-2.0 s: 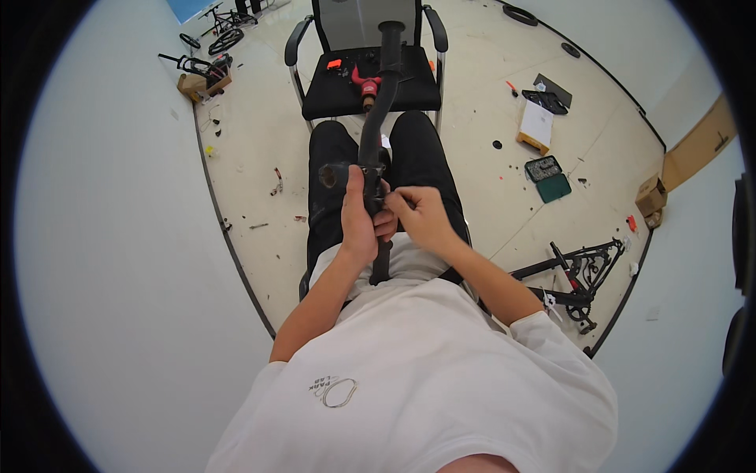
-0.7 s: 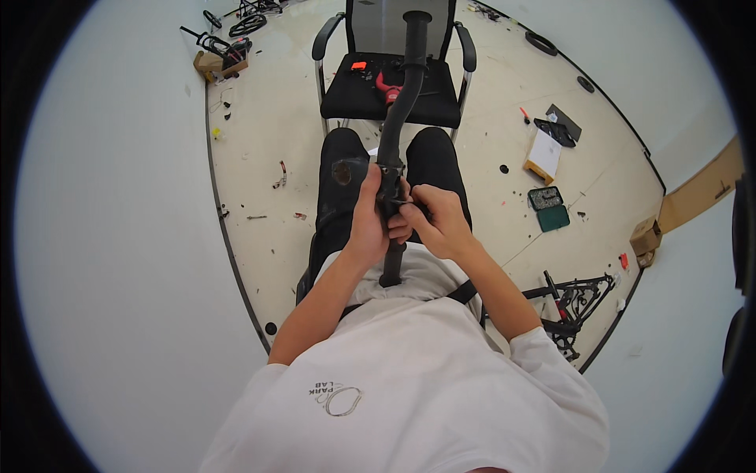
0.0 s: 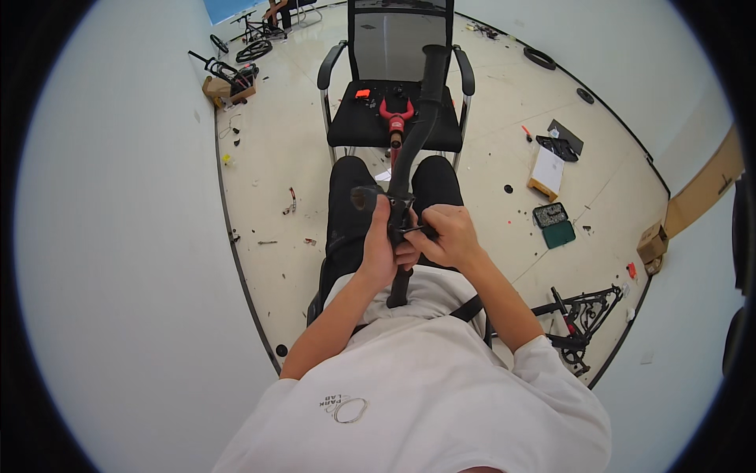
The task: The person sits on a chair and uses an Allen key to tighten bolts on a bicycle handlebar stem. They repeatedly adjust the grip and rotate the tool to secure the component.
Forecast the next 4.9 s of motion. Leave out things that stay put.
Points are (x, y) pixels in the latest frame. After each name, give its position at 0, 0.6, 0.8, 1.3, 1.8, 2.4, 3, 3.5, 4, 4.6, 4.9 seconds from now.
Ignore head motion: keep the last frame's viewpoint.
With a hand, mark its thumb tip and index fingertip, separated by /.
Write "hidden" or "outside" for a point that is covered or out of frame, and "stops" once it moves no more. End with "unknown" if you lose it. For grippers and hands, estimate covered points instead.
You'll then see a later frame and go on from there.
black bicycle handlebar with stem: (399, 195) (398, 198) (404, 201) (382, 194) (386, 194) (386, 197) (386, 197) (389, 195) (405, 203) (410, 211) (397, 199)
black Allen key: (415, 229) (414, 236) (420, 239) (415, 222) (419, 225) (417, 221) (410, 229) (413, 229) (424, 237) (425, 246) (417, 235)
left hand: (375, 197)/(411, 230) (374, 197)/(411, 228) (379, 198)/(415, 231) (355, 195)/(404, 217) (359, 195)/(404, 222) (361, 197)/(406, 221) (360, 197)/(405, 221) (361, 195)/(406, 221) (375, 203)/(418, 230) (377, 207)/(424, 238) (368, 198)/(409, 229)
right hand: (407, 236)/(436, 235) (411, 240)/(437, 244) (414, 243)/(437, 246) (419, 227)/(448, 235) (421, 230)/(451, 229) (418, 228)/(449, 226) (417, 236)/(398, 255) (421, 238)/(418, 253) (432, 243)/(443, 271) (433, 252)/(446, 276) (423, 246)/(423, 267)

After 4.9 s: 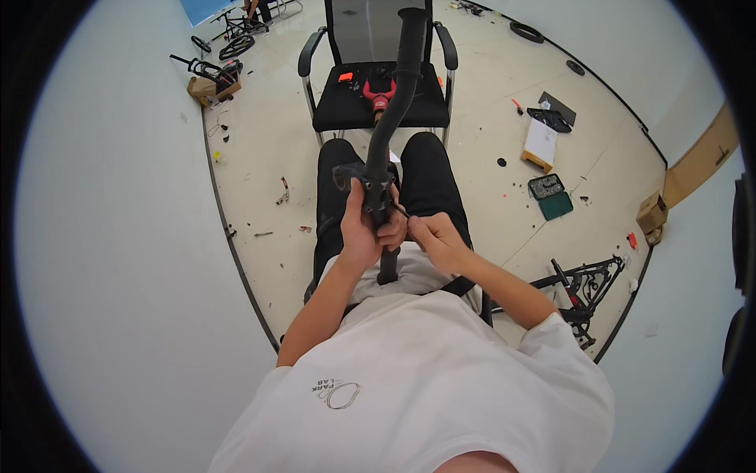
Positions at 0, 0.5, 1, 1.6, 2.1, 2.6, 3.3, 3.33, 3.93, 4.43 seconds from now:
black bicycle handlebar with stem: (377, 175) (374, 177) (376, 173) (364, 170) (359, 171) (373, 171) stops
right hand: (409, 221)/(411, 243) (406, 221)/(407, 234) (408, 221)/(411, 232) (403, 215)/(408, 223) (411, 211)/(421, 216) (421, 201)/(438, 193) (409, 203)/(424, 209) (408, 206)/(418, 215) (406, 215)/(402, 232) (404, 213)/(393, 233)

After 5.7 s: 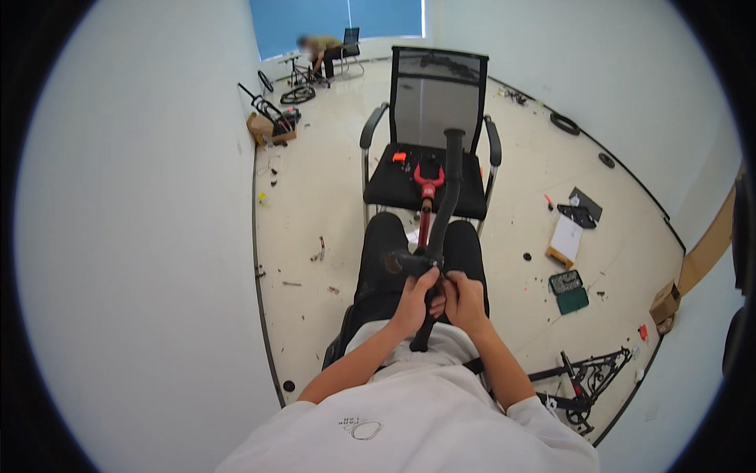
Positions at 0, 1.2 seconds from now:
left hand: (433, 270)/(436, 289) (413, 261)/(441, 289)
right hand: (442, 283)/(444, 281) (442, 264)/(442, 265)

